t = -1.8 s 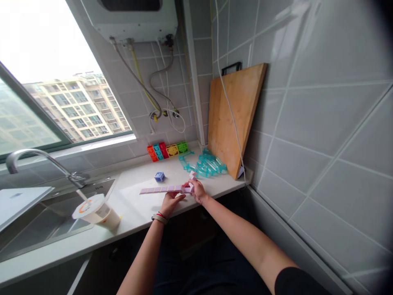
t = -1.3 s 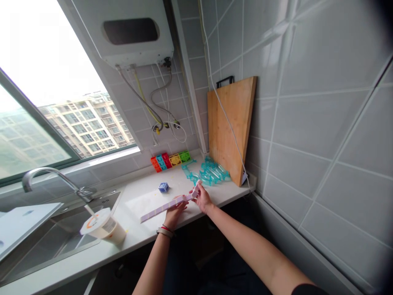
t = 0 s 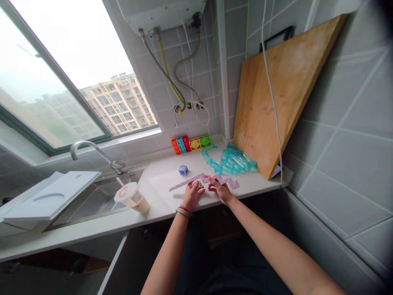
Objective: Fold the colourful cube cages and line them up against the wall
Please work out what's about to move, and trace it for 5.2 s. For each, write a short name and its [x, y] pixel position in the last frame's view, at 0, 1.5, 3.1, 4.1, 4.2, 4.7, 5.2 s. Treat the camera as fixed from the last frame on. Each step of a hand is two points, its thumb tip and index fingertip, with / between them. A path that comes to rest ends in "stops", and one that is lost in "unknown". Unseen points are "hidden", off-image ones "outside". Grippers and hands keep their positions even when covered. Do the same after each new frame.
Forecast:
lilac and white snake puzzle: [203, 177] [194, 184] [192, 187] [185, 182] [188, 182] [189, 183] [194, 186]
right hand: [209, 179]/[206, 180] [201, 190]/[201, 187] unknown

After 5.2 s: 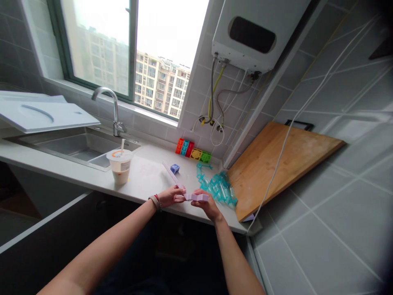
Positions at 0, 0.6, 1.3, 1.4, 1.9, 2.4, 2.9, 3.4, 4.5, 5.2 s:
lilac and white snake puzzle: [182, 188] [181, 176] [170, 166] [170, 170] [171, 173] [175, 181] [177, 175] [168, 174] [172, 161] [175, 163]
left hand: [187, 192]/[184, 191] [186, 181]/[184, 177] [184, 196]/[181, 183] [182, 197]/[179, 185] [184, 194]/[178, 186] [185, 192]/[181, 190] [188, 195]/[189, 185] [195, 195]/[192, 193] [211, 183]/[200, 183] [209, 187]/[198, 185]
right hand: [192, 206]/[195, 198] [209, 185]/[203, 182] [184, 201]/[185, 202] [182, 203]/[182, 204] [183, 206]/[183, 201] [192, 209]/[183, 204] [198, 204]/[199, 195] [193, 203]/[193, 199] [209, 200]/[217, 191] [212, 201]/[206, 198]

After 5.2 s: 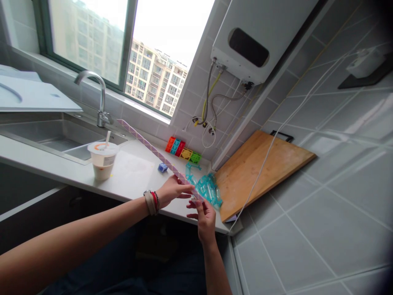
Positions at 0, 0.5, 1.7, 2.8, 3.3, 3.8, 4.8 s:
lilac and white snake puzzle: [166, 161] [168, 163] [182, 180] [177, 192] [175, 191] [176, 193] [177, 187]
left hand: [198, 187]/[187, 184] [197, 190]/[187, 184] [201, 212]/[197, 209] [198, 231]/[196, 226] [195, 227]/[193, 222] [197, 226]/[194, 221] [190, 231]/[187, 224]
right hand: [199, 201]/[194, 198] [199, 204]/[194, 201] [206, 218]/[190, 221] unknown

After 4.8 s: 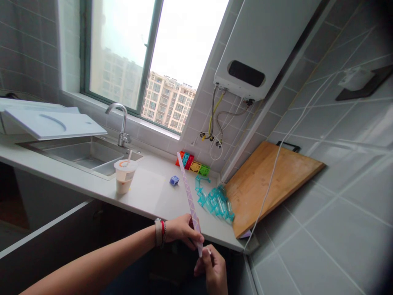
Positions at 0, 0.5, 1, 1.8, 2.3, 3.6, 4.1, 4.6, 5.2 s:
lilac and white snake puzzle: [190, 199] [190, 203] [191, 205] [194, 202] [193, 201] [184, 191] [180, 188] [162, 180] [160, 180]
left hand: [205, 243]/[201, 235] [200, 247]/[197, 240] [203, 254]/[199, 245] [200, 262]/[200, 244] [201, 265]/[201, 245] [190, 257]/[189, 242] [184, 221]/[180, 213] [160, 189]/[155, 192] [161, 184]/[160, 177]
right hand: [205, 250]/[200, 263] [202, 257]/[200, 274] unknown

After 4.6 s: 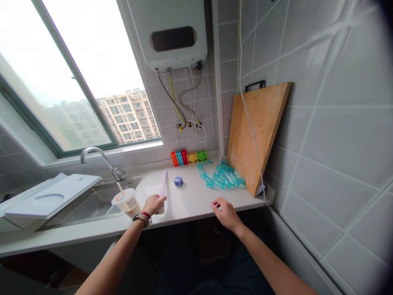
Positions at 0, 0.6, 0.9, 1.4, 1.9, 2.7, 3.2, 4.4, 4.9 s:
periwinkle blue cube cage: [178, 181] [178, 181] [178, 181] [178, 181] [178, 181] [178, 181] [178, 181] [181, 169] [177, 171]
left hand: [166, 198]/[163, 203] [166, 193]/[163, 187] [162, 195]/[162, 195] [180, 197]/[178, 194] [180, 198]/[180, 201] [188, 184]/[190, 183] [190, 189]/[192, 187] [188, 194]/[190, 191] [176, 174]/[177, 172]
right hand: [212, 205]/[212, 209] [203, 192]/[203, 196] [207, 187]/[206, 192] [208, 185]/[207, 190] [208, 188]/[208, 192] [200, 192]/[202, 196] [191, 173]/[192, 172] [184, 172]/[179, 166] [182, 172]/[181, 168]

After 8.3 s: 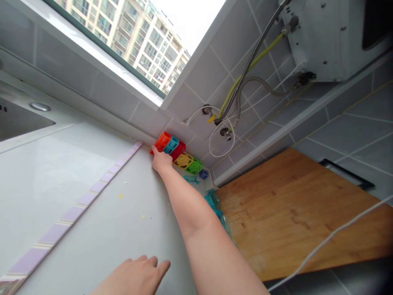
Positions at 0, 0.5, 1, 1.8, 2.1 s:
right hand: [158, 159]/[154, 147] [165, 163]/[160, 151] [175, 166]/[173, 163] [192, 184]/[191, 183] [193, 183]/[191, 183]

